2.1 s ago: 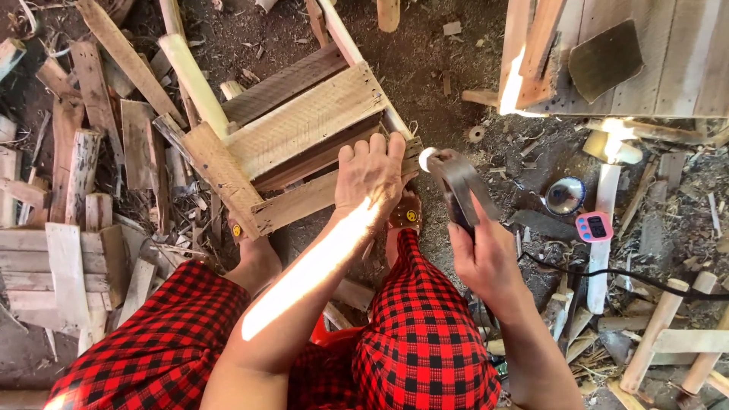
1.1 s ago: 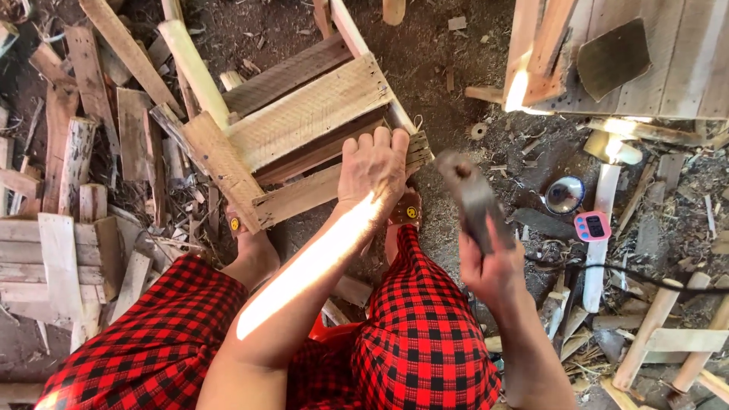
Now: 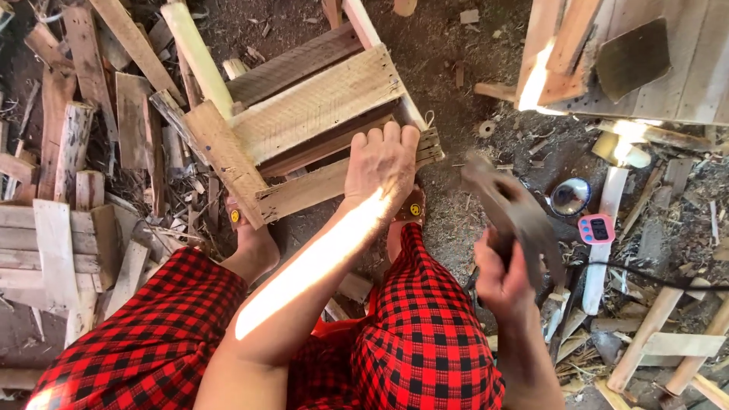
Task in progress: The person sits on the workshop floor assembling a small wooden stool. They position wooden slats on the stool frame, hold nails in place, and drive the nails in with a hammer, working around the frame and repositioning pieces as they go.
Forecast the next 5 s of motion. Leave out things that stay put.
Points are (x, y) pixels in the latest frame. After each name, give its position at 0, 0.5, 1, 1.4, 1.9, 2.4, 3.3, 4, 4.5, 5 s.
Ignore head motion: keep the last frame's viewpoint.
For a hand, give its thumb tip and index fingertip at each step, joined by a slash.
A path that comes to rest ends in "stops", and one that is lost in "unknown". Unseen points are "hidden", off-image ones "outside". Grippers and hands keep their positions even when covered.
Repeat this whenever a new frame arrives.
claw hammer with black handle: (503, 233) (490, 239) (470, 253) (477, 271) (477, 271) (472, 271) (464, 271) (479, 276) (482, 262) (476, 248)
wooden slatted stool frame: (313, 112) (311, 113) (323, 106) (354, 106) stops
small wood block: hidden hidden hidden hidden (463, 205) (463, 222) (443, 214) (447, 216) (436, 205) (430, 206)
left hand: (398, 141)/(404, 145) (400, 149)/(401, 145) (428, 178)/(441, 129) (441, 229)/(446, 225) (449, 217)/(444, 199) (453, 221)/(459, 217) (442, 213)/(448, 193) (446, 202)/(437, 223) (435, 198)/(431, 190) (430, 204)/(429, 196)
right hand: (474, 243)/(479, 233) (456, 244)/(479, 221) (451, 260)/(469, 244) (460, 246)/(465, 234) (464, 211)/(469, 212) (467, 229)/(471, 226) (455, 267)/(460, 258) (474, 263)/(482, 256) (471, 256)/(477, 244) (466, 239)/(472, 228)

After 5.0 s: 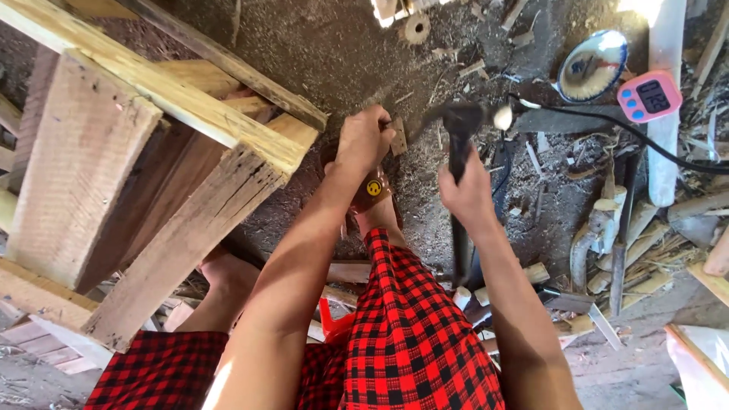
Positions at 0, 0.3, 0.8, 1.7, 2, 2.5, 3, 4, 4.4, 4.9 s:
claw hammer with black handle: (459, 177) (437, 154) (429, 162) (440, 208) (474, 264) (466, 215) (450, 199) (441, 220) (469, 206) (539, 172)
small wood block: (396, 137) (398, 139) (393, 140) (395, 144) (378, 120) (391, 145) (399, 146) hidden hidden (397, 140)
left hand: (394, 135)/(390, 125) (391, 134)/(391, 125) (389, 130)/(391, 124) (400, 129)/(399, 134) (375, 103)/(376, 116) (391, 123)/(400, 132) (397, 133)/(404, 124) (410, 127)/(394, 135) (400, 119)/(397, 120) (390, 125)/(404, 117)
right hand: (442, 172)/(446, 153) (436, 164)/(445, 140) (425, 172)/(438, 148) (424, 194)/(431, 157) (457, 245)/(444, 212) (446, 204)/(462, 160) (420, 191)/(440, 145) (440, 225)/(423, 209) (439, 206)/(442, 177) (493, 154)/(494, 167)

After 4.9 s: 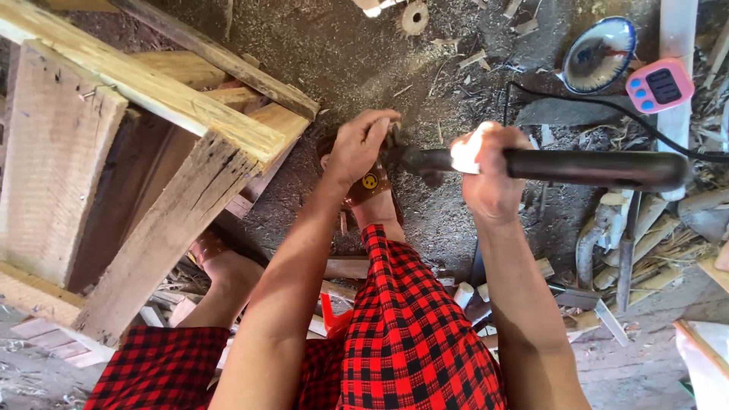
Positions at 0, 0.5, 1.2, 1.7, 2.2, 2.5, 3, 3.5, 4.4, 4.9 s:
claw hammer with black handle: (518, 164) (524, 193) (483, 264) (529, 220) (472, 224) (386, 252) outside outside (401, 164) (457, 256)
small wood block: (390, 134) (376, 137) (366, 122) hidden hidden hidden hidden hidden hidden hidden
small metal nail: hidden hidden hidden hidden hidden hidden (212, 262) (283, 261) hidden hidden
left hand: (382, 118)/(397, 111) (351, 102)/(391, 128) (341, 91)/(361, 123) (346, 202)/(344, 177) (370, 181)/(378, 178) (351, 196)/(373, 168) (199, 264)/(207, 240) (269, 263)/(285, 272) (207, 177)/(222, 171) (220, 167)/(221, 154)
right hand: (485, 146)/(486, 161) (494, 171)/(492, 189) (508, 305)/(504, 298) (563, 216)/(551, 228) (488, 221)/(503, 227) (419, 183)/(436, 194) (400, 269)/(399, 263) (352, 293)/(323, 294) (412, 140)/(385, 152) (459, 209)/(439, 208)

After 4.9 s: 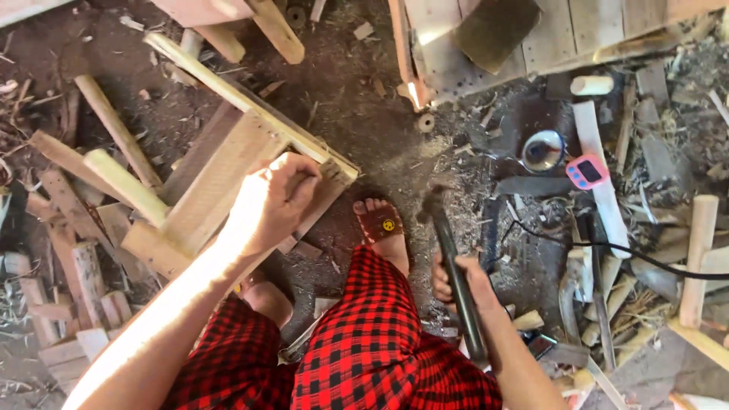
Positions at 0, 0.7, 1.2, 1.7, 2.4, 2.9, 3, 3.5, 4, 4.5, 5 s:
claw hammer with black handle: (456, 273) (423, 243) (396, 240) (391, 232) (410, 234) (472, 241) (472, 241) (465, 231) (461, 232) (420, 210) (374, 220)
small metal nail: hidden hidden hidden hidden hidden hidden hidden hidden (343, 236) (322, 177) hidden
left hand: (319, 182)/(321, 175) (324, 180)/(324, 177) (324, 185)/(327, 173) (323, 183)/(323, 178) (319, 176)/(329, 181) (378, 204)/(375, 212) (381, 191)/(377, 203) (394, 198)/(392, 207) (342, 220)/(347, 215) (320, 177)/(319, 174) (325, 177)/(320, 174)
right hand: (455, 257)/(440, 257) (421, 262)/(419, 250) (402, 259)/(398, 237) (398, 249)/(404, 217) (408, 248)/(415, 224) (459, 260)/(470, 250) (460, 260)/(470, 250) (454, 260)/(461, 238) (446, 252)/(452, 233) (413, 242)/(413, 210) (385, 244)/(379, 210)

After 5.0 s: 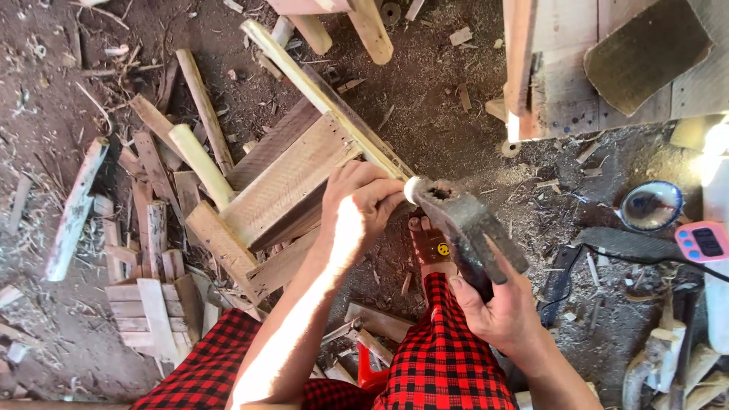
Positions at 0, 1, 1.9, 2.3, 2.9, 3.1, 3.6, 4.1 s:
claw hammer with black handle: (476, 273) (478, 257) (491, 249) (483, 243) (483, 253) (477, 251) (487, 248) (497, 244)
wooden slatted stool frame: (294, 184) (299, 186) (303, 184) (300, 183) (302, 182) (307, 183) stops
left hand: (412, 192)/(407, 188) (423, 223)/(399, 163) (422, 212)/(412, 175) (421, 212)/(416, 170) (422, 209)/(423, 175) (422, 208)/(403, 160) (427, 217)/(414, 175) (426, 214)/(418, 172)
right hand: (455, 279)/(460, 244) (459, 268)/(478, 231) (467, 261)/(485, 230) (462, 262)/(479, 230) (458, 267)/(478, 232) (456, 264)/(478, 224) (467, 263)/(487, 217) (479, 261)/(500, 216)

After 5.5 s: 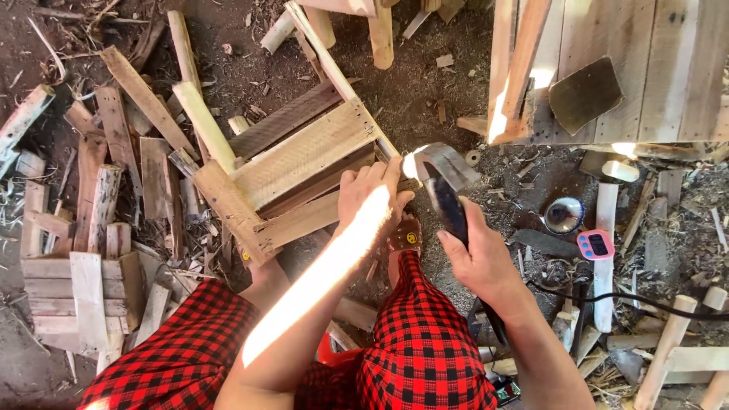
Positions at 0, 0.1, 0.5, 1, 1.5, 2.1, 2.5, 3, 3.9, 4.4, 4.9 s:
claw hammer with black handle: (454, 222) (467, 215) (467, 215) (487, 219) (463, 227) (460, 232) hidden hidden hidden (449, 331) (449, 331)
wooden slatted stool frame: (301, 159) (301, 158) (301, 160) (302, 159) (302, 157) (303, 157) (316, 143) (313, 163) (321, 155) (268, 135) (263, 136)
left hand: (412, 197)/(398, 157) (411, 196)/(397, 157) (413, 194)/(400, 158) (413, 193)/(399, 159) (414, 194)/(401, 158) (417, 194)/(402, 159) (322, 156)/(324, 145) (288, 250)/(283, 213) (221, 177)/(228, 176) (235, 234)/(246, 248) (283, 291)/(275, 285)
right hand: (438, 231)/(449, 201) (444, 229)/(455, 199) (447, 231)/(458, 202) (458, 231)/(473, 204) (439, 240)/(462, 205) (439, 239)/(453, 211) (442, 268)/(449, 247) (448, 220)/(467, 190) (422, 203)/(433, 164) (491, 245)/(496, 230) (504, 221)/(503, 214)

